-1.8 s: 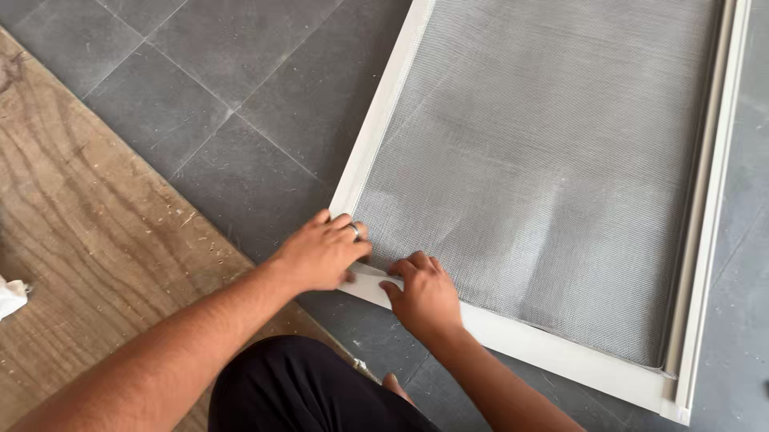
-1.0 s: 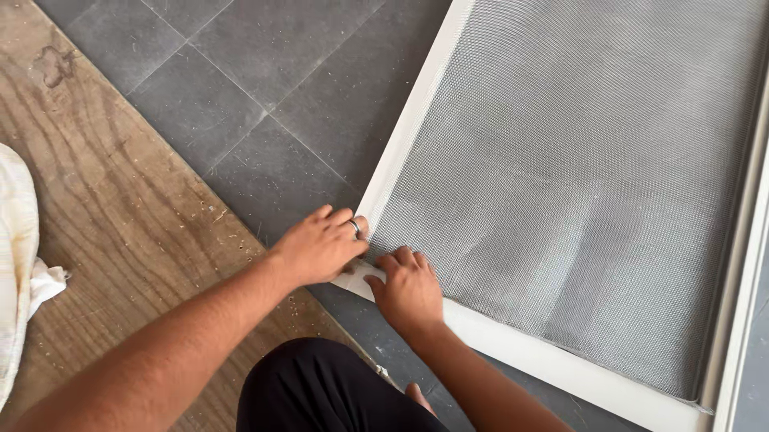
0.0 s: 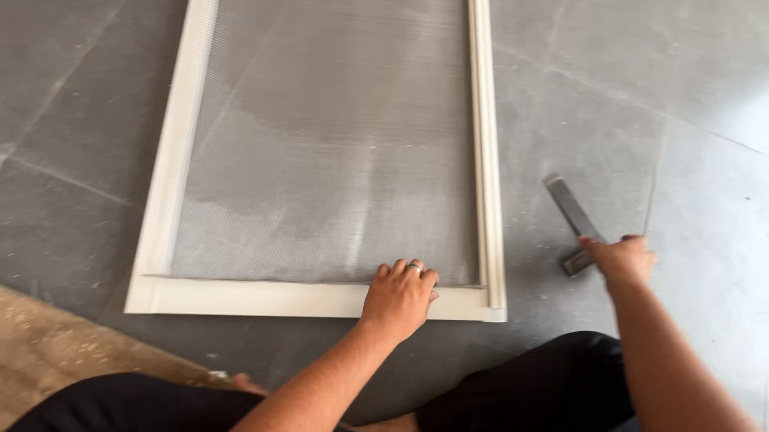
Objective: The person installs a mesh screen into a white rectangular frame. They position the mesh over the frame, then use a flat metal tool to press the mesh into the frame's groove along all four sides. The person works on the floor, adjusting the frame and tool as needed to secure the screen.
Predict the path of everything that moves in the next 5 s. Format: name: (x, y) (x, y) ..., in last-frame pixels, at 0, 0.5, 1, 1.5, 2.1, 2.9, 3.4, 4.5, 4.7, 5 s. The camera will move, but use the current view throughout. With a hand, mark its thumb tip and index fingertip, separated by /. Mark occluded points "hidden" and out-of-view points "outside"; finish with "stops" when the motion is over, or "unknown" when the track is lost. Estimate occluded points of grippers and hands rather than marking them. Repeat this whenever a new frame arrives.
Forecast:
dark metal try square: (578, 224) (604, 222) (595, 199) (488, 220) (482, 231) (491, 232) (439, 218) (387, 242) (405, 214) (390, 201)
white frame with mesh screen: (330, 138) (330, 138) (330, 138) (330, 138) (350, 154) (361, 151) (358, 153) (347, 154) (339, 153) (350, 155)
left hand: (435, 294)/(428, 284) (477, 298)/(468, 285) (473, 298)/(469, 281) (435, 276)/(431, 264) (429, 277)/(428, 257) (406, 266)/(407, 243) (367, 257)/(356, 232) (338, 259)/(329, 230) (336, 235)/(331, 208) (329, 231)/(313, 206)
right hand: (582, 242)/(627, 242) (604, 237)/(607, 244) (574, 204)/(579, 201) (474, 231)/(487, 223) (462, 261)/(467, 244) (477, 244)/(483, 235) (432, 231)/(439, 221) (382, 266)/(387, 244) (407, 213)/(417, 208) (392, 205)/(401, 197)

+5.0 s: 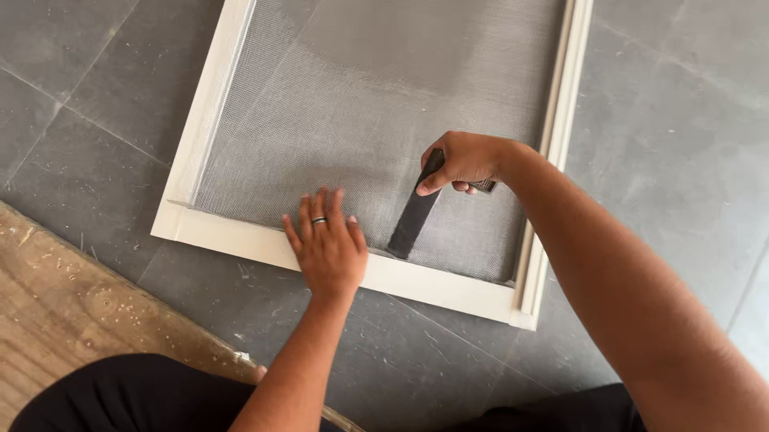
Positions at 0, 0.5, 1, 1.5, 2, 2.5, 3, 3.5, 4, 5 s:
dark metal try square: (419, 204) (423, 206) (426, 231) (480, 227) (492, 234) (524, 224) (473, 243) (449, 243) (463, 260) (437, 247)
white frame with mesh screen: (379, 134) (369, 137) (368, 122) (374, 113) (367, 105) (386, 95) (386, 95) (371, 109) (373, 99) (366, 107)
left hand: (349, 219)/(334, 190) (345, 223)/(335, 191) (346, 219)/(336, 189) (347, 219)/(338, 190) (352, 218)/(344, 194) (412, 237)/(389, 202) (484, 264)/(469, 227) (432, 236)/(423, 249) (462, 268)/(452, 280) (432, 251)/(420, 265)
right hand: (422, 195)/(433, 186) (407, 221)/(420, 211) (434, 227)/(442, 212) (465, 238)/(488, 224) (484, 234)/(477, 210) (524, 217)/(535, 205) (542, 234)/(509, 226) (533, 204)/(539, 204) (534, 200)/(543, 200) (514, 252)/(516, 258)

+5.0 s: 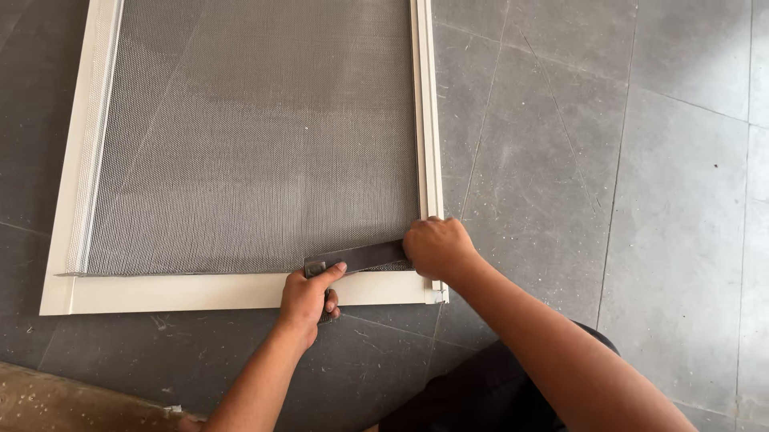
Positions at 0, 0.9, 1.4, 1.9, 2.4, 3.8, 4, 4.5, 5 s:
dark metal try square: (348, 259) (353, 257) (355, 260) (355, 257) (354, 256) (354, 258) (353, 257) (354, 256) (379, 240)
white frame with mesh screen: (258, 138) (259, 136) (256, 132) (252, 136) (256, 136) (254, 133) (250, 131) (260, 132) (241, 128)
left hand: (343, 264)/(335, 280) (345, 265)/(342, 277) (344, 267)/(341, 278) (345, 266)/(340, 280) (344, 265)/(340, 280) (345, 266)/(340, 280) (341, 266)/(341, 277) (344, 265)/(340, 279) (369, 268)/(380, 257)
right hand: (423, 251)/(426, 256) (425, 311)/(420, 263) (424, 310)/(428, 262) (423, 308)/(424, 265) (423, 308)/(421, 262) (426, 311)/(412, 267) (422, 310)/(421, 259) (420, 314)/(422, 271) (396, 277)/(409, 237)

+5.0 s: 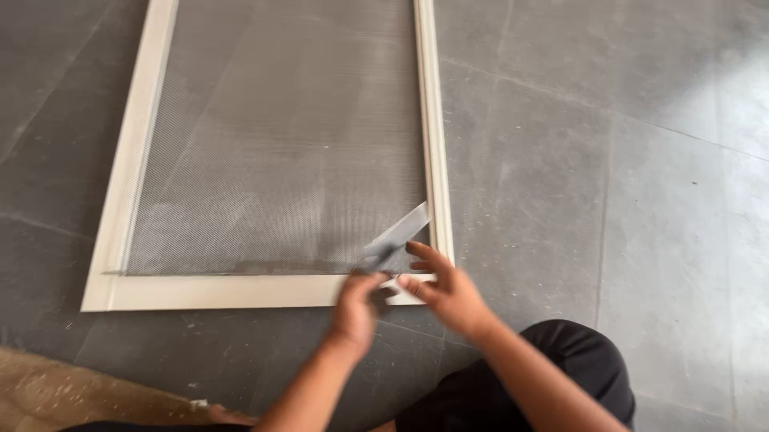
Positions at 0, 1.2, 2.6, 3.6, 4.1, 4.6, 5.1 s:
dark metal try square: (387, 242) (335, 234) (358, 232) (333, 242) (277, 275) (257, 246) (228, 229)
left hand: (379, 267)/(388, 259) (281, 267)/(283, 248) (290, 270)/(293, 258) (253, 267)/(233, 248) (181, 271)/(125, 271) (183, 265)/(125, 266) (178, 265)/(123, 267)
right hand: (404, 274)/(413, 240) (318, 227)/(333, 217) (362, 222)/(373, 215) (321, 236)/(328, 221) (267, 248)/(279, 234) (254, 244)/(259, 226) (222, 222)/(235, 213)

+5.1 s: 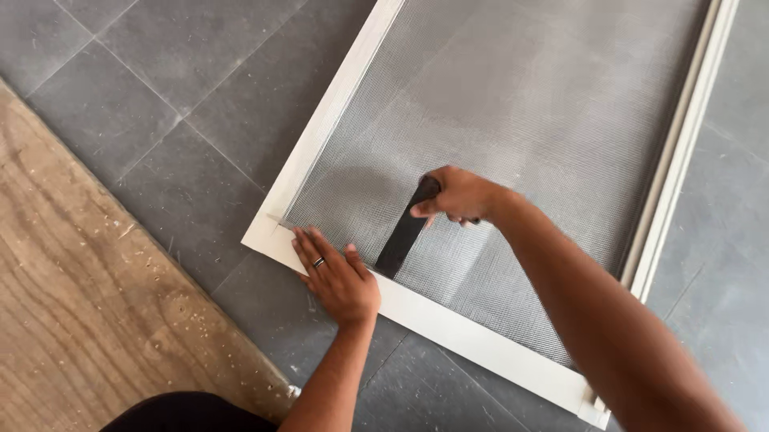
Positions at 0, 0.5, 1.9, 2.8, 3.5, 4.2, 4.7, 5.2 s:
dark metal try square: (407, 227) (395, 226) (349, 205) (298, 190) (345, 195) (385, 223) (537, 265) (588, 287)
white frame with mesh screen: (495, 156) (495, 156) (495, 156) (495, 156) (495, 156) (495, 156) (495, 156) (643, 70)
left hand: (349, 241)/(308, 226) (313, 229)/(271, 217) (304, 235)/(271, 215) (304, 234)/(265, 210) (302, 230)/(266, 207) (313, 232)/(273, 210) (383, 248)/(374, 232) (468, 316)/(469, 286)
right hand: (407, 220)/(416, 213) (408, 211)/(415, 209) (360, 196)/(369, 191) (301, 179)/(312, 161) (348, 188)/(354, 179) (381, 225)/(389, 211) (559, 265)/(558, 264) (615, 294)/(612, 298)

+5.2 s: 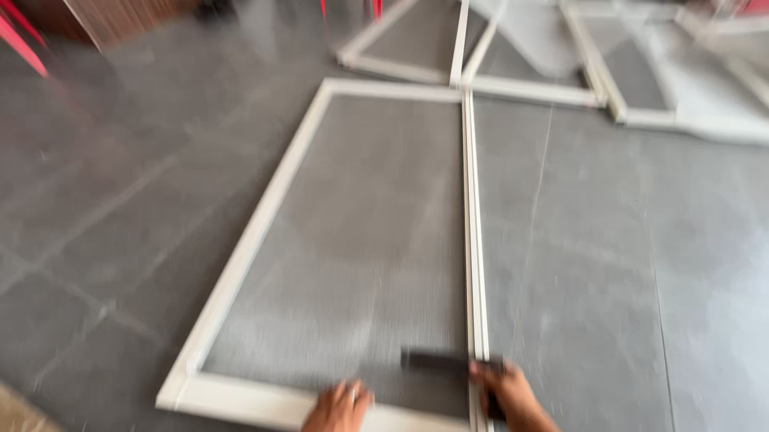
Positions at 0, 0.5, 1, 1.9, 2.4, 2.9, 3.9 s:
white frame with mesh screen: (367, 210) (379, 228) (356, 243) (365, 236) (377, 241) (384, 246) (394, 245)
left hand: (368, 424)/(364, 393) outside/(374, 394) outside/(384, 413) (358, 418)/(367, 384) outside/(393, 394) outside/(379, 383) outside/(369, 384)

